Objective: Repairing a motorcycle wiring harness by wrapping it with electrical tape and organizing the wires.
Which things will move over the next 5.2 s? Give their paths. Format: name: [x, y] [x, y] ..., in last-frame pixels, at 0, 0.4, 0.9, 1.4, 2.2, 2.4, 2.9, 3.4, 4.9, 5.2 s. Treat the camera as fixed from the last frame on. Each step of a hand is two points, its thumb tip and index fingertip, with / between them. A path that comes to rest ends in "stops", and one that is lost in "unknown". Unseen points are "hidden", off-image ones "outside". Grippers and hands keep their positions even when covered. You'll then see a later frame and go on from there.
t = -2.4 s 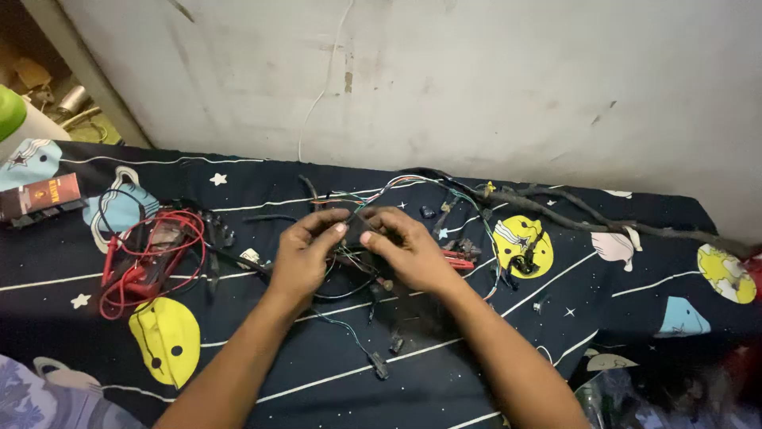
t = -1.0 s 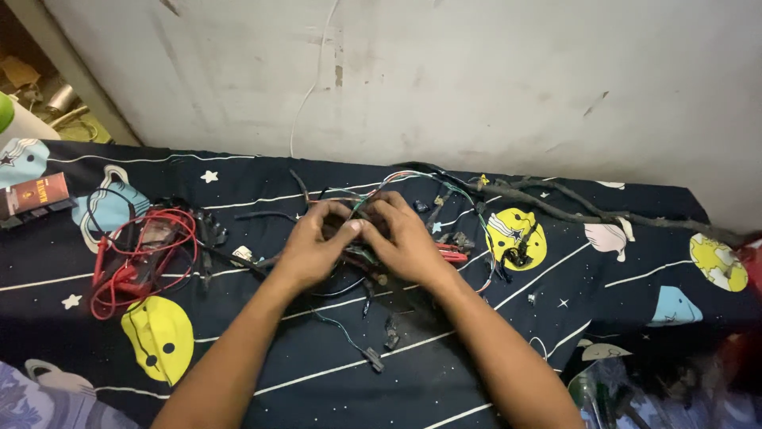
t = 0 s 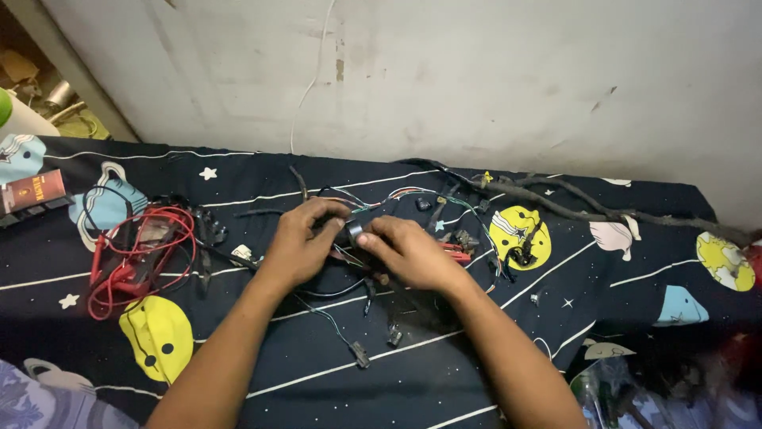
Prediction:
black electrical tape roll: [354, 234] [355, 230] [353, 226] [346, 216] [340, 219] [339, 219] [339, 220] [341, 220] [352, 219] [354, 219]
red utility knife: [452, 253] [452, 253] [452, 253] [452, 253] [396, 243] [404, 244] [394, 221] [376, 207] [394, 196] [431, 188]
left hand: [340, 221]/[350, 215] [348, 240]/[352, 210] [326, 218]/[333, 203] [325, 200]/[327, 183] [356, 241]/[345, 204] [354, 241]/[342, 206] [354, 238]/[341, 203] [354, 236]/[337, 199] [348, 224]/[342, 211] [351, 224]/[343, 203]
right hand: [362, 240]/[367, 248] [360, 237]/[362, 241] [365, 231]/[367, 240] [358, 225]/[355, 227] [398, 246]/[396, 225] [405, 260]/[402, 234] [387, 237]/[383, 210] [374, 220]/[363, 196] [386, 212]/[367, 196] [390, 206]/[366, 189]

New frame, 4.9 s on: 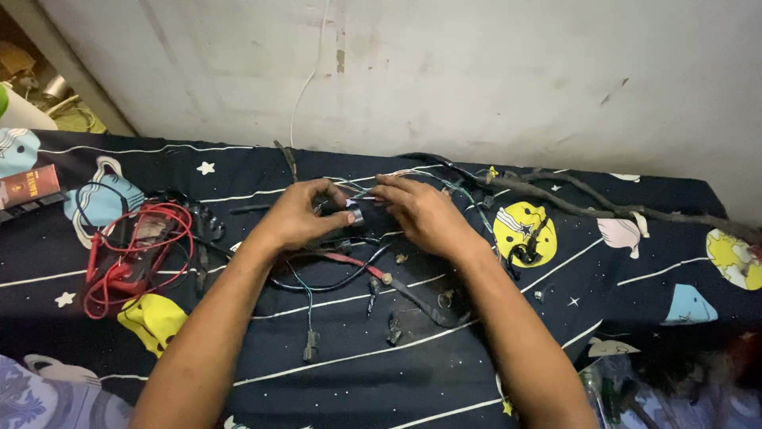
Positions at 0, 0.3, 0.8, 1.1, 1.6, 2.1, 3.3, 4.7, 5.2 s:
red utility knife: [399, 194] [437, 186] [437, 181] [445, 179] [448, 180] [460, 182] [387, 207] [393, 200] [399, 195]
motorcycle wiring harness: [396, 176] [394, 188] [394, 189] [394, 191] [395, 191] [395, 195] [400, 195] [396, 185] [395, 183]
left hand: [351, 222]/[344, 209] [353, 222]/[346, 200] [353, 223]/[348, 201] [352, 226]/[349, 202] [355, 226]/[349, 202] [352, 232]/[350, 205] [364, 234]/[366, 205] [358, 205]/[356, 203] [345, 205]/[357, 184]
right hand: [390, 210]/[371, 193] [394, 204]/[369, 186] [393, 205]/[368, 192] [395, 204]/[372, 189] [398, 204]/[370, 194] [410, 208]/[385, 190] [368, 222]/[384, 211] [373, 204]/[386, 197] [382, 199]/[395, 191]

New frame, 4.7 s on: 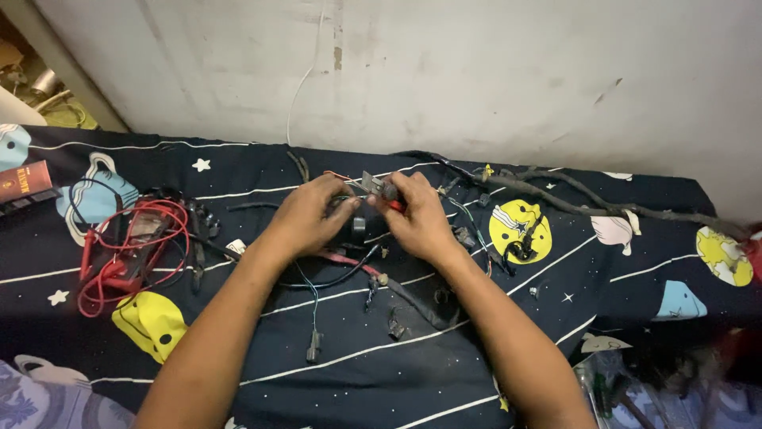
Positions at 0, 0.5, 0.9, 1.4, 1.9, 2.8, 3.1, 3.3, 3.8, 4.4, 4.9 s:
black electrical tape roll: [358, 228] [358, 228] [358, 228] [358, 228] [358, 228] [362, 216] [371, 220] [374, 208] [375, 215] [384, 206] [383, 208]
red utility knife: [391, 199] [396, 194] [416, 184] [416, 190] [407, 231] [461, 239] stops
motorcycle wiring harness: [394, 184] [393, 182] [389, 178] [387, 177] [392, 163] [397, 170] stops
left hand: [355, 204]/[354, 202] [343, 204]/[354, 182] [334, 197]/[335, 194] [326, 193]/[330, 180] [320, 196]/[325, 175] [335, 198]/[338, 193] [336, 205]/[345, 188] [338, 206]/[337, 189] [334, 210]/[338, 199] [346, 203]/[345, 182] [343, 198]/[341, 187]
right hand: [371, 203]/[384, 196] [379, 197]/[392, 190] [401, 185]/[413, 181] [401, 193]/[415, 188] [382, 255]/[395, 231] [351, 229]/[354, 202] [362, 232]/[354, 207] [367, 228]/[371, 192] [369, 236]/[373, 202] [375, 229]/[380, 195] [376, 228]/[381, 194]

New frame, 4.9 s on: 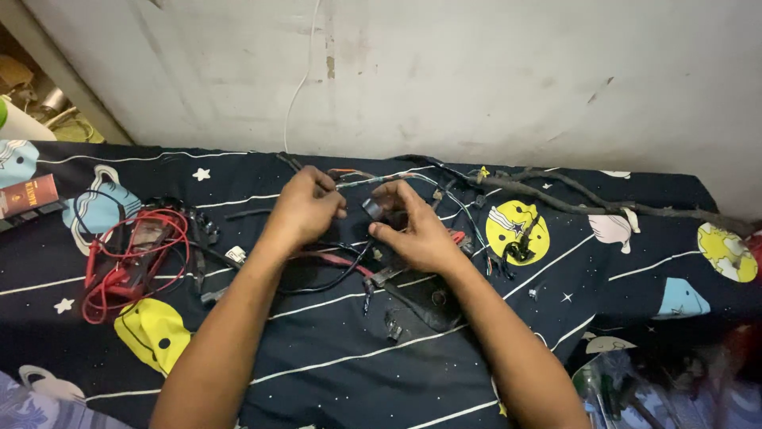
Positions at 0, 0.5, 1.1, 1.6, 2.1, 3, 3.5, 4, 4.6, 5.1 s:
black electrical tape roll: [375, 210] [375, 203] [375, 204] [373, 203] [376, 203] [374, 212] [377, 208] [374, 212] [363, 218] [361, 219]
motorcycle wiring harness: [392, 175] [394, 149] [398, 153] [397, 157] [398, 155] [396, 165] [396, 168] [394, 163] [396, 175] [395, 175]
left hand: [337, 201]/[335, 191] [343, 177]/[340, 168] [342, 180]/[345, 167] [344, 195]/[338, 154] [358, 206]/[358, 200] [345, 202]/[345, 198] [344, 217]/[343, 180] [337, 216]/[328, 193] [338, 212]/[347, 202] [340, 214]/[347, 197]
right hand: [368, 229]/[372, 196] [370, 223]/[377, 185] [369, 222]/[374, 188] [365, 225]/[371, 190] [366, 226]/[375, 186] [366, 231]/[372, 213] [374, 219]/[376, 206] [365, 226]/[370, 214] stops

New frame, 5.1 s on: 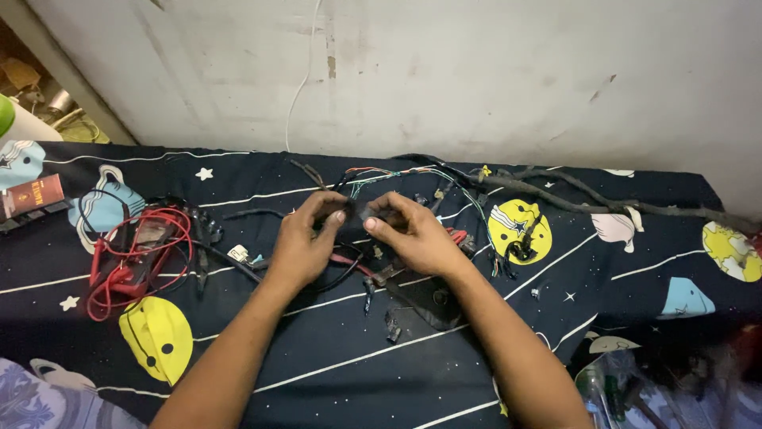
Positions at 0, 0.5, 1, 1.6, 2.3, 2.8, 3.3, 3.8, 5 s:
black electrical tape roll: [361, 217] [361, 218] [350, 221] [345, 228] [342, 192] [359, 188] [360, 199] [353, 218] [343, 197]
motorcycle wiring harness: [394, 173] [394, 172] [393, 171] [391, 176] [400, 182] [408, 184] [404, 177] stops
left hand: [340, 213]/[347, 196] [339, 212]/[347, 200] [332, 209]/[339, 201] [329, 211]/[337, 202] [354, 223]/[360, 218] [362, 224]/[364, 221] [343, 221]/[331, 209] [333, 212]/[338, 206] [353, 228]/[352, 222]
right hand: [365, 227]/[367, 217] [364, 229]/[367, 220] [361, 232]/[360, 225] [353, 237]/[354, 234] [364, 217]/[354, 194] [376, 196]/[363, 188] [381, 205]/[366, 193] [355, 230]/[356, 227] [361, 209]/[350, 191]

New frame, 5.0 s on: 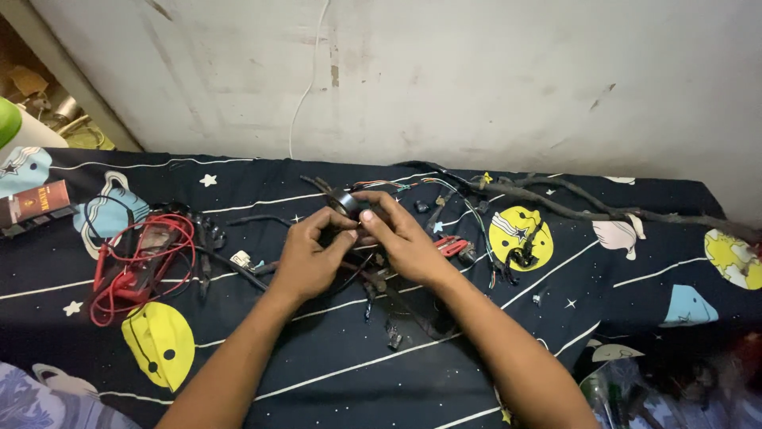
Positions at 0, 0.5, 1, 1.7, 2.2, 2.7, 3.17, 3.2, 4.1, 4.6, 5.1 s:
black electrical tape roll: [345, 203] [356, 204] [351, 222] [332, 225] [332, 231] [339, 234] [342, 234] [342, 233] [347, 234] [351, 231] [348, 238]
red utility knife: [450, 247] [450, 247] [450, 247] [419, 255] [397, 260] [381, 232] [364, 225] [364, 224] [373, 226] stops
motorcycle wiring harness: [401, 185] [404, 186] [395, 179] [387, 182] [385, 191] [386, 196] [386, 196] [386, 196] [392, 196] [394, 194] [391, 188]
left hand: [355, 233]/[354, 227] [348, 232]/[348, 225] [335, 219]/[332, 202] [347, 237]/[335, 203] [341, 243]/[336, 210] [341, 250]/[343, 214] [340, 247]/[343, 217] [339, 246]/[342, 217] [336, 214]/[339, 217] [342, 222]/[338, 218] [334, 226]/[345, 221]
right hand: [363, 215]/[352, 197] [375, 206]/[361, 212] [366, 225]/[360, 237] [391, 254]/[395, 236] [405, 277]/[396, 259] [374, 246]/[371, 218] [342, 244]/[357, 234] [344, 243]/[357, 233] [350, 230]/[357, 224] [352, 233]/[357, 225] [347, 241]/[357, 233]

